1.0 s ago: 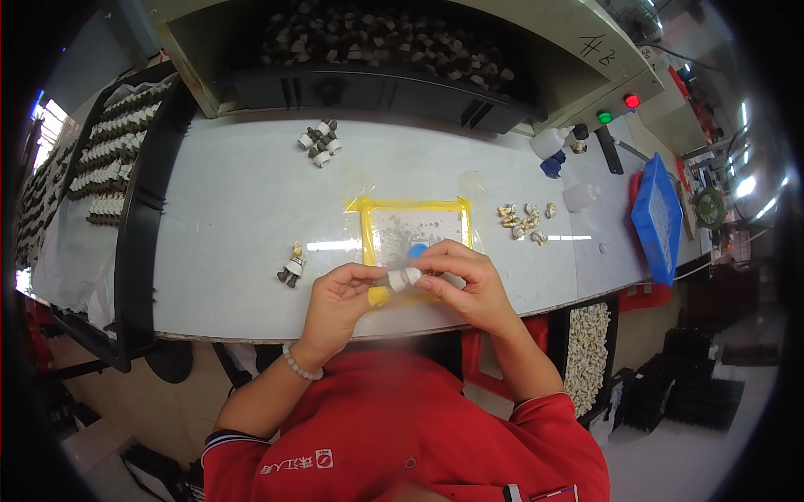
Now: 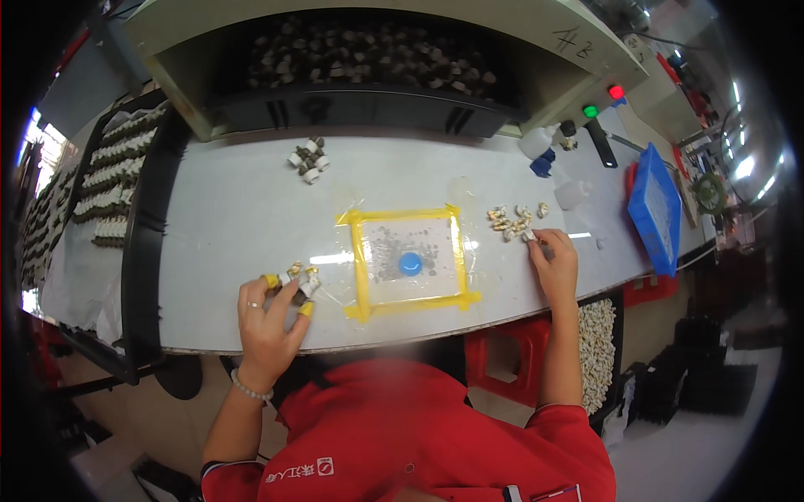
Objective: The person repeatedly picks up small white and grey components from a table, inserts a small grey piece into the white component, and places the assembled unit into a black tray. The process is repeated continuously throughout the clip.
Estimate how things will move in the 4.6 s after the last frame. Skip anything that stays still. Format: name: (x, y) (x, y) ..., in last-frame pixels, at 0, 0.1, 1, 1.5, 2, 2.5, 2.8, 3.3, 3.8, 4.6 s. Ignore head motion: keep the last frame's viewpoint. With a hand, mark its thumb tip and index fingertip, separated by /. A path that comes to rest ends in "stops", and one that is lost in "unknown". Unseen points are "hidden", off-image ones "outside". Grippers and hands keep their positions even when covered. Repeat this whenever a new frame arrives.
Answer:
white and grey figurine body: (315, 169) (315, 169) (306, 200) (355, 290) (387, 290) (395, 292) (397, 300) (399, 306) (378, 307) (283, 281)
small white and gold figurine head: (529, 235) (521, 238) (442, 269) (428, 273) (410, 279) (411, 290) (413, 300) (414, 308) (402, 306) (285, 277)
left hand: (294, 307)/(291, 281) (289, 282)/(285, 251) (307, 219)/(310, 195) (355, 304)/(346, 276) (379, 306)/(376, 282) (385, 310)/(386, 284) (383, 316)/(384, 292) (387, 322)/(388, 302) (368, 317)/(367, 292) (275, 296)/(275, 269)
right hand: (534, 244)/(538, 233) (522, 249)/(525, 237) (449, 277)/(444, 263) (425, 271)/(415, 261) (423, 287)/(414, 267) (423, 297)/(413, 275) (425, 305)/(414, 283) (423, 316)/(415, 294) (415, 310)/(402, 288) (327, 291)/(318, 281)

